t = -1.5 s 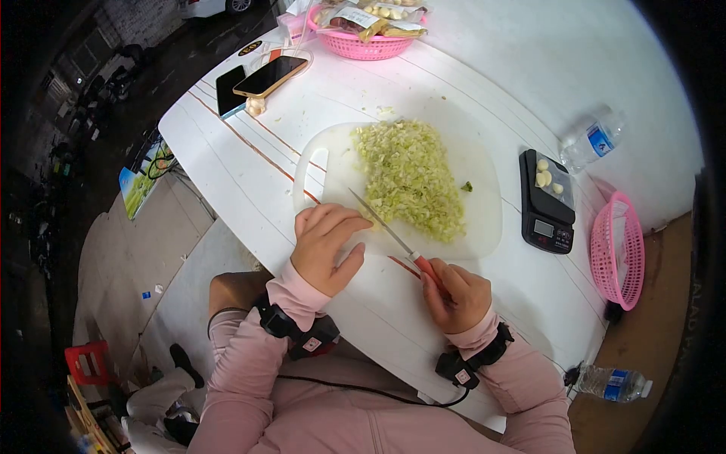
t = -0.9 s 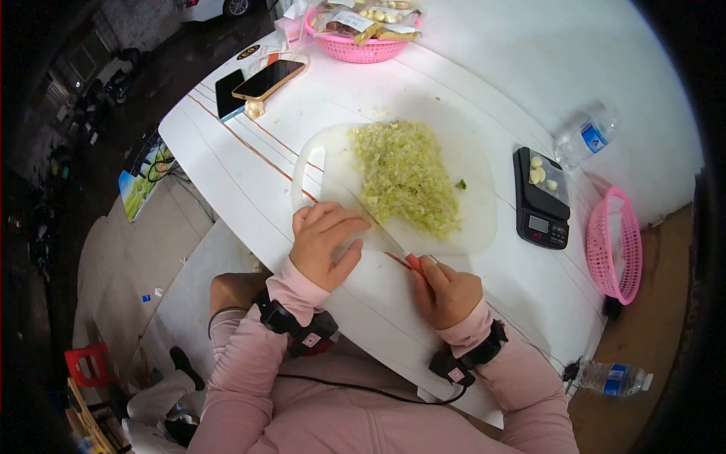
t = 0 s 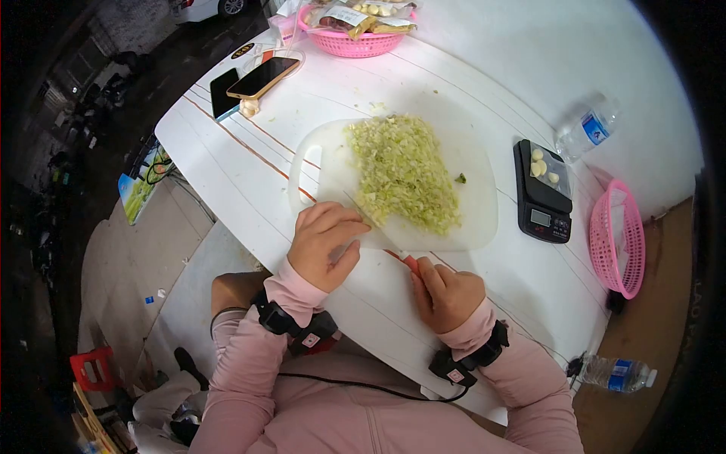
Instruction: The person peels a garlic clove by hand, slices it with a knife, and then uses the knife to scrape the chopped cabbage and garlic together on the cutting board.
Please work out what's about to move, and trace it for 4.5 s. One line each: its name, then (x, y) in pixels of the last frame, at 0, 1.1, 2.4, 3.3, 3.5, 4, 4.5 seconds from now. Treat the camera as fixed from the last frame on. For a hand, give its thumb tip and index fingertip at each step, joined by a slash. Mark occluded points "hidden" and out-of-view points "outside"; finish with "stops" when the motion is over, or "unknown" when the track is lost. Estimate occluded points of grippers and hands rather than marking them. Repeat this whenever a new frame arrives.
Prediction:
knife with orange-red handle: (400, 252) (405, 246) (399, 251) (406, 254) (421, 232) (423, 231) (412, 239)
left hand: (350, 246)/(366, 229) (348, 246)/(361, 230) (376, 232)/(374, 225) (374, 208)/(367, 209) (366, 221)/(373, 212) (376, 254)/(384, 212) (385, 260)/(388, 216)
right hand: (415, 276)/(419, 262) (425, 271)/(424, 259) (414, 279)/(413, 264) (410, 274)/(411, 261) (438, 259)/(434, 245) (438, 259)/(430, 243) (435, 266)/(422, 258)

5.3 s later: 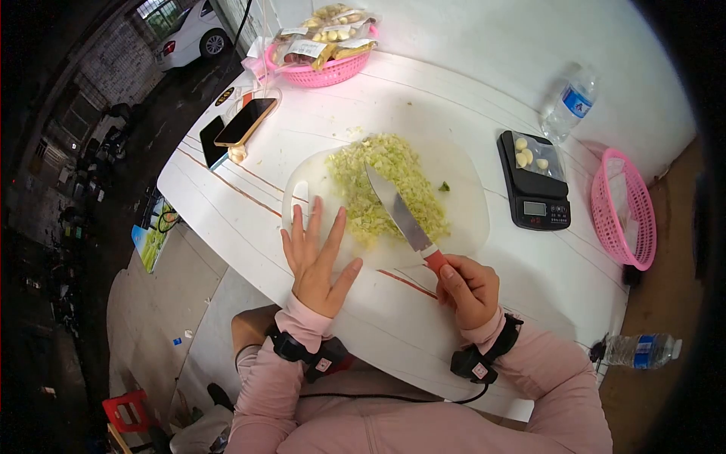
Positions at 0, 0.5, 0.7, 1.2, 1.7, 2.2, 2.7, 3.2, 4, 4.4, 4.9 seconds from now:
knife with orange-red handle: (423, 245) (415, 248) (413, 249) (400, 261) (396, 256) (382, 269) (403, 245) (385, 268) (397, 253) (406, 248) (398, 253)
left hand: (357, 260)/(339, 210) (347, 255)/(328, 208) (332, 252)/(327, 227) (309, 249)/(315, 255) (302, 245)/(293, 228) (300, 245)/(294, 227) (321, 247)/(315, 225) (312, 251)/(312, 232) (317, 248)/(324, 240) stops
right hand: (443, 268)/(428, 265) (435, 272)/(426, 265) (431, 274)/(426, 265) (423, 287)/(415, 267) (424, 288)/(418, 265) (415, 293)/(410, 269) (427, 282)/(426, 256) (418, 290)/(412, 268) (425, 285)/(421, 259) (431, 282)/(429, 255) (427, 283)/(418, 259)

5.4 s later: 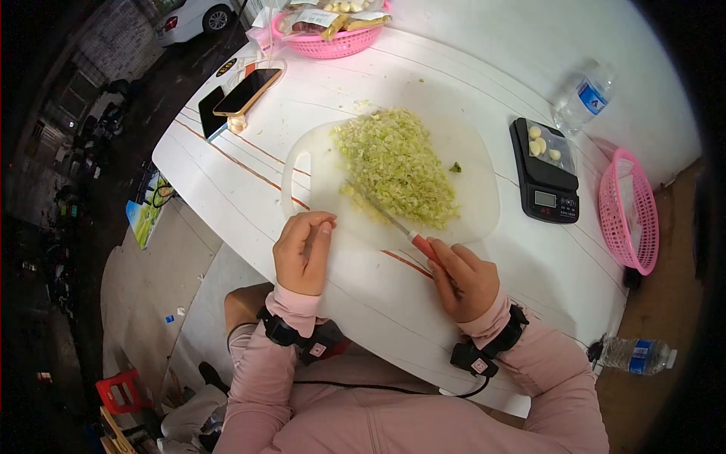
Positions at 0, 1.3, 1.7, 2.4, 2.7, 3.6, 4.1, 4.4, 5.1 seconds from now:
knife with orange-red handle: (408, 233) (407, 231) (408, 231) (409, 231) (409, 231) (396, 241) (400, 242) (403, 243) (424, 253)
left hand: (324, 226)/(329, 220) (368, 254)/(369, 209) (367, 251)/(359, 197) (363, 252)/(353, 199) (364, 252)/(353, 203) (384, 279)/(394, 233) (376, 258)/(374, 211) (376, 265)/(382, 219) (360, 244)/(348, 195)
right hand: (436, 266)/(432, 240) (436, 266)/(433, 240) (435, 268)/(436, 240) (439, 266)/(436, 242) (439, 267)/(436, 241) (431, 277)/(420, 250) (433, 283)/(429, 257) (438, 281)/(431, 257) (461, 286)/(464, 272)

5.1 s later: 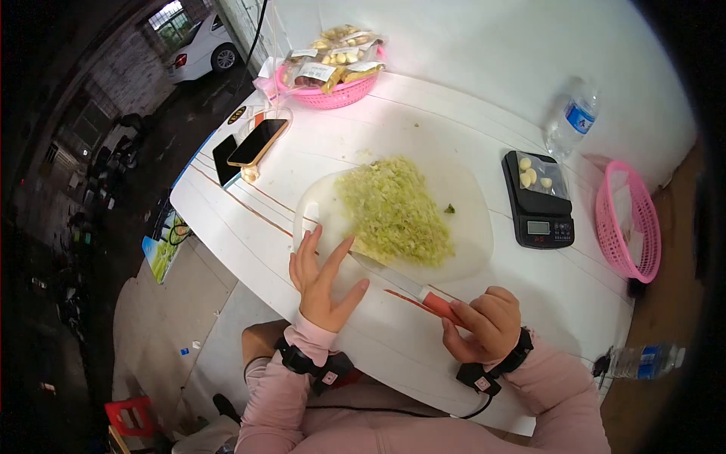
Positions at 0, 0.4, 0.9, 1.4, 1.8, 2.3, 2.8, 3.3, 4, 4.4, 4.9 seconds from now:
knife with orange-red handle: (417, 291) (428, 276) (400, 283) (408, 270) (422, 257) (431, 251) stops
left hand: (364, 285)/(351, 242) (336, 272)/(340, 251) (323, 266)/(317, 261) (331, 271)/(328, 268) (338, 261)/(342, 254) (364, 250)/(358, 235) (363, 254)/(357, 229) (358, 247)/(358, 237) (359, 244)/(354, 245) (367, 256)/(358, 245) (356, 249)/(366, 242)
right hand: (453, 318)/(453, 305) (457, 299)/(465, 289) (437, 304)/(436, 288) (440, 301)/(438, 280) (455, 286)/(454, 269) (462, 282)/(461, 264) stops

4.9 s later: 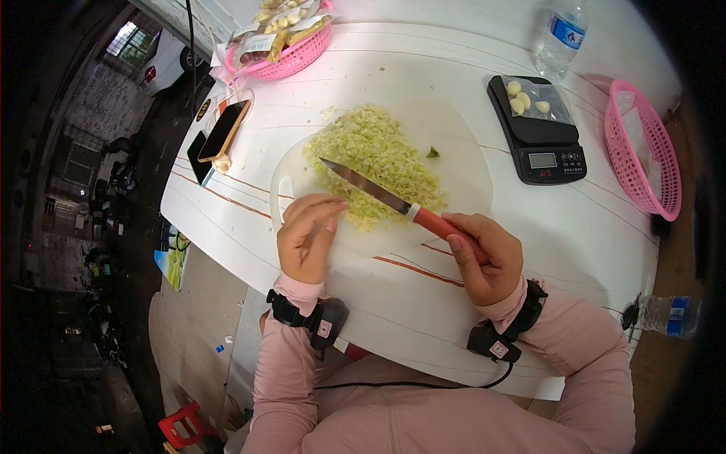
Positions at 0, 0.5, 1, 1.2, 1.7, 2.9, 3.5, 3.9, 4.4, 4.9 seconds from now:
knife with orange-red handle: (407, 209) (406, 217) (416, 205) (410, 215) (414, 212) (391, 238) stops
left hand: (328, 221)/(339, 209) (331, 221)/(341, 199) (331, 221)/(343, 200) (331, 218)/(339, 197) (327, 218)/(333, 197) (278, 207)/(296, 210) (324, 202)/(283, 182) (340, 206)/(286, 183) stops
right hand: (452, 238)/(446, 218) (455, 234)/(449, 222) (463, 225)/(459, 215) (456, 238)/(455, 224) (459, 230)/(454, 220) (427, 259)/(427, 245) (427, 258)/(428, 240) (424, 260)/(423, 240) stops

